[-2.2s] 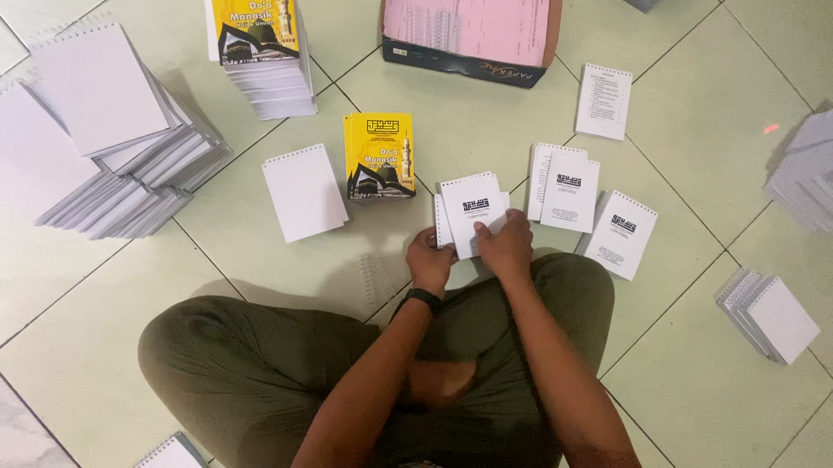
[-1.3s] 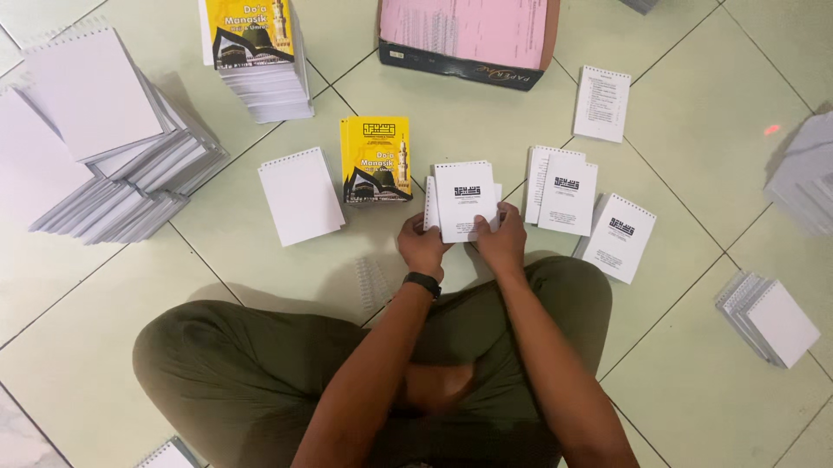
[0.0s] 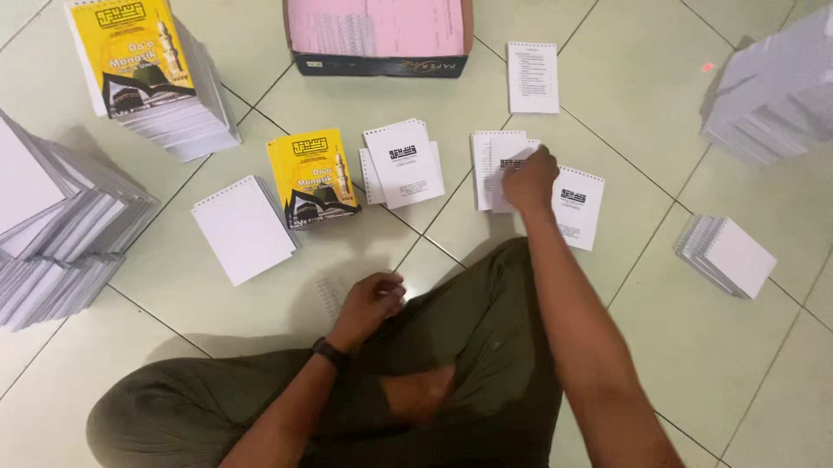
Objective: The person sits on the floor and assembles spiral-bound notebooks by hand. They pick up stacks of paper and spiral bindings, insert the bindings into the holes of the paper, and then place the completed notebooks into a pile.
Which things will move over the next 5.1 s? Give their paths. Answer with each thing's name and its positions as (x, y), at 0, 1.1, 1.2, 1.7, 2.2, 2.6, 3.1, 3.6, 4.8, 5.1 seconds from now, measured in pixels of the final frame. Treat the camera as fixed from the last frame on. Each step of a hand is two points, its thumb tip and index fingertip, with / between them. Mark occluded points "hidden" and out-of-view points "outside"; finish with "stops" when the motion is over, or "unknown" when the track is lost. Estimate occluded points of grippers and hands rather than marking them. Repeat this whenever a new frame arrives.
stack of white punched pages with black logo: (506, 172) (487, 172) (486, 173) (400, 238) (376, 246) (372, 238) (372, 238) (378, 239) (380, 259) (377, 256)
left hand: (403, 290)/(402, 280) (391, 267)/(391, 258) (390, 267)/(390, 257) (391, 263)/(365, 227) (360, 257)/(346, 227) (361, 252)/(346, 226) (362, 253)/(346, 226) (362, 255)/(350, 234) (392, 280)/(386, 278) (378, 271)/(377, 257)
right hand: (511, 169)/(538, 151) (484, 178)/(517, 158) (481, 177)/(515, 155) (385, 267)/(424, 209) (392, 256)/(390, 218) (387, 255)/(414, 203) (384, 253)/(405, 203) (401, 247)/(402, 228) (394, 243)/(400, 250) (410, 224)/(396, 251)

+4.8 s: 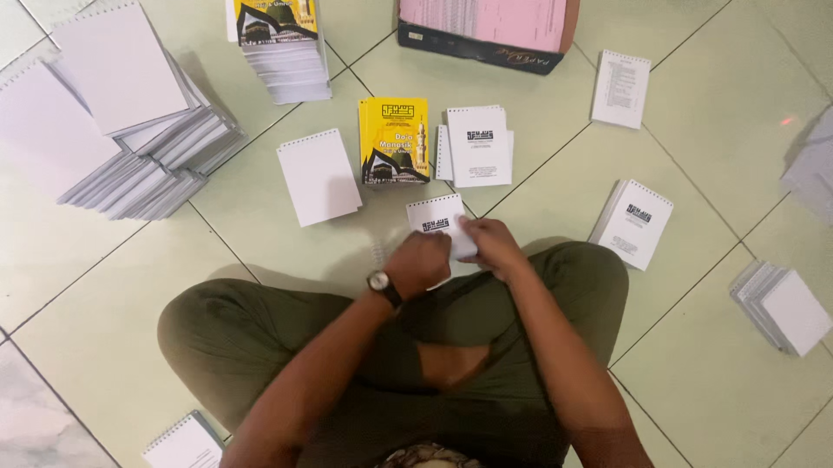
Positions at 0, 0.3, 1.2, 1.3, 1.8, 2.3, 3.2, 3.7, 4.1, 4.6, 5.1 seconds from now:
left hand: (448, 253)/(441, 251) (439, 241)/(439, 229) (440, 235)/(430, 225) (441, 232)/(432, 225) (436, 224)/(433, 222) (439, 225)/(436, 221) (435, 228)/(433, 227) (434, 224)/(433, 230) (434, 224)/(433, 224) (435, 224)/(436, 226) (431, 226)/(431, 233)
right hand: (460, 218)/(460, 228) (479, 203)/(456, 228) (475, 211)/(462, 233) (474, 210)/(460, 231) (473, 211)/(460, 233) (473, 211)/(462, 236) (474, 208)/(462, 232) (473, 208)/(461, 233) (474, 208)/(459, 230) (466, 222)/(457, 229) (470, 224)/(460, 230)

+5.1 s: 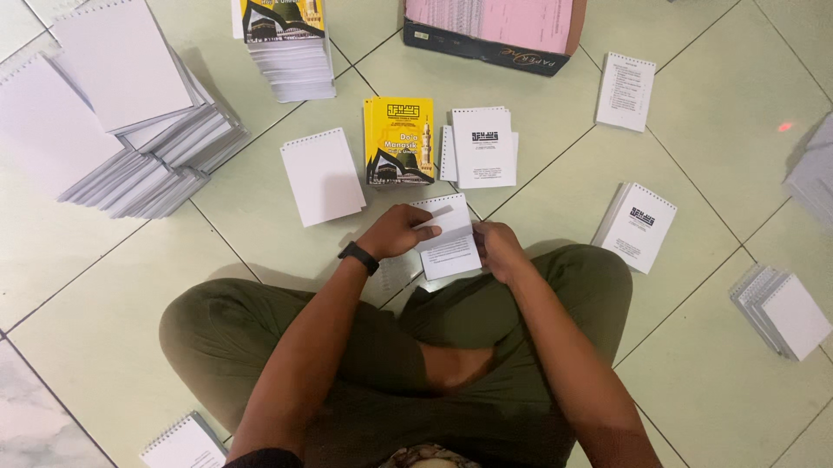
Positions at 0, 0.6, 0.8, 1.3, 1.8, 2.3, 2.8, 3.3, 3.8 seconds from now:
stack of white punched pages with black logo: (445, 237) (445, 238) (446, 237) (444, 238) (444, 239) (445, 232) (442, 234) (440, 195) (389, 192)
thin set of white printed pages: hidden hidden hidden hidden hidden hidden hidden (459, 233) (471, 206)
left hand: (435, 226)/(435, 233) (438, 231)/(438, 227) (435, 227)/(438, 227) (438, 223)/(437, 227) (443, 225)/(438, 218) (461, 256)/(451, 236) (442, 236)/(446, 222) (422, 221)/(425, 203) (367, 204)/(369, 183)
right hand: (473, 225)/(464, 231) (470, 226)/(462, 232) (471, 240)/(464, 233) (470, 245)/(475, 238) (463, 233)/(473, 227) (475, 234)/(476, 219) (462, 234)/(479, 228) (477, 236)/(485, 223) (505, 223)/(500, 191)

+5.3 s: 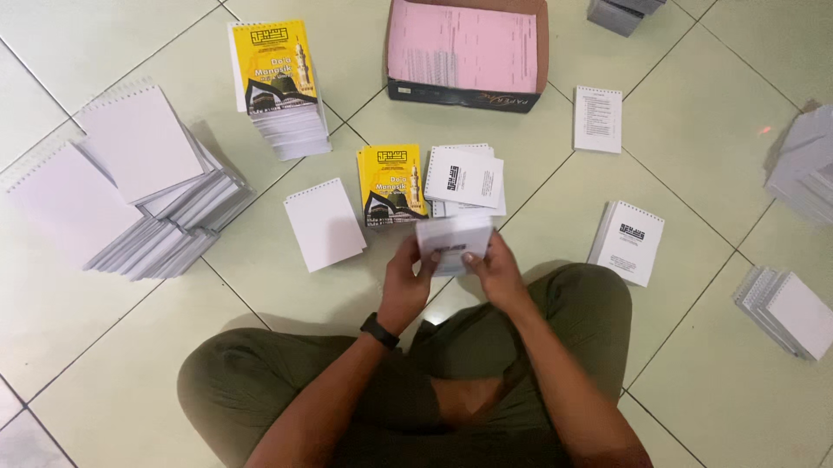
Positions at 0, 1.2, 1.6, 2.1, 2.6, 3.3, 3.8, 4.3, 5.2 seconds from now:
stack of white punched pages with black logo: (453, 243) (471, 176) stops
stack of white punched pages with black logo: (629, 243) (629, 243) (629, 243) (624, 236) (570, 213) (445, 249) (445, 251) (439, 268) (441, 260)
left hand: (435, 252)/(433, 230) (437, 251)/(434, 248) (446, 262)/(445, 262) (446, 257)/(444, 256) (472, 267)/(467, 246) (439, 267)/(431, 243) (433, 264)/(428, 244) (440, 277)/(412, 268) (438, 274)/(437, 259)
right hand: (465, 256)/(467, 229) (486, 188)/(503, 176) (563, 186)/(592, 177) (613, 239)/(639, 239) (565, 225)/(605, 188) (442, 267)/(460, 236) (451, 268)/(458, 249) (445, 278)/(463, 264) (484, 238)/(461, 261)

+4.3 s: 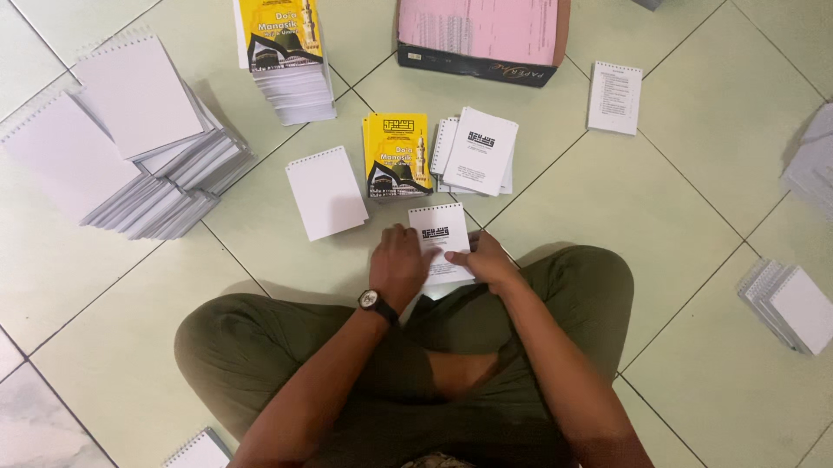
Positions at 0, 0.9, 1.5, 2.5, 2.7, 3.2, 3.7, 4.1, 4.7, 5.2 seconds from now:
left hand: (440, 252)/(412, 241) (438, 249)/(438, 234) (441, 241)/(440, 223) stops
right hand: (445, 254)/(464, 240) (487, 215)/(463, 237) (481, 215)/(465, 234) stops

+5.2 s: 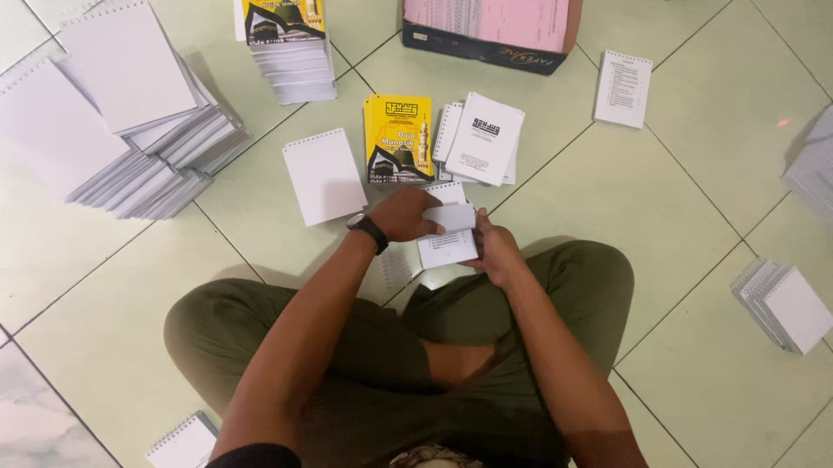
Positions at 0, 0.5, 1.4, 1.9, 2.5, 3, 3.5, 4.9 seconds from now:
stack of white punched pages with black logo: (445, 225) (445, 225) (405, 232) (421, 235) (449, 233) stops
thin set of white printed pages: hidden hidden (499, 162) (475, 132) stops
left hand: (445, 227)/(444, 209) (445, 224)/(445, 208) (391, 249)/(389, 227) (423, 257)/(425, 241) (446, 256)/(448, 244) (446, 243)/(438, 228) (442, 233)/(436, 223) (441, 232)/(436, 227)
right hand: (480, 208)/(464, 228) (480, 213)/(462, 227) (537, 169)/(531, 146) (517, 119)/(519, 103) (475, 211)/(467, 218) stops

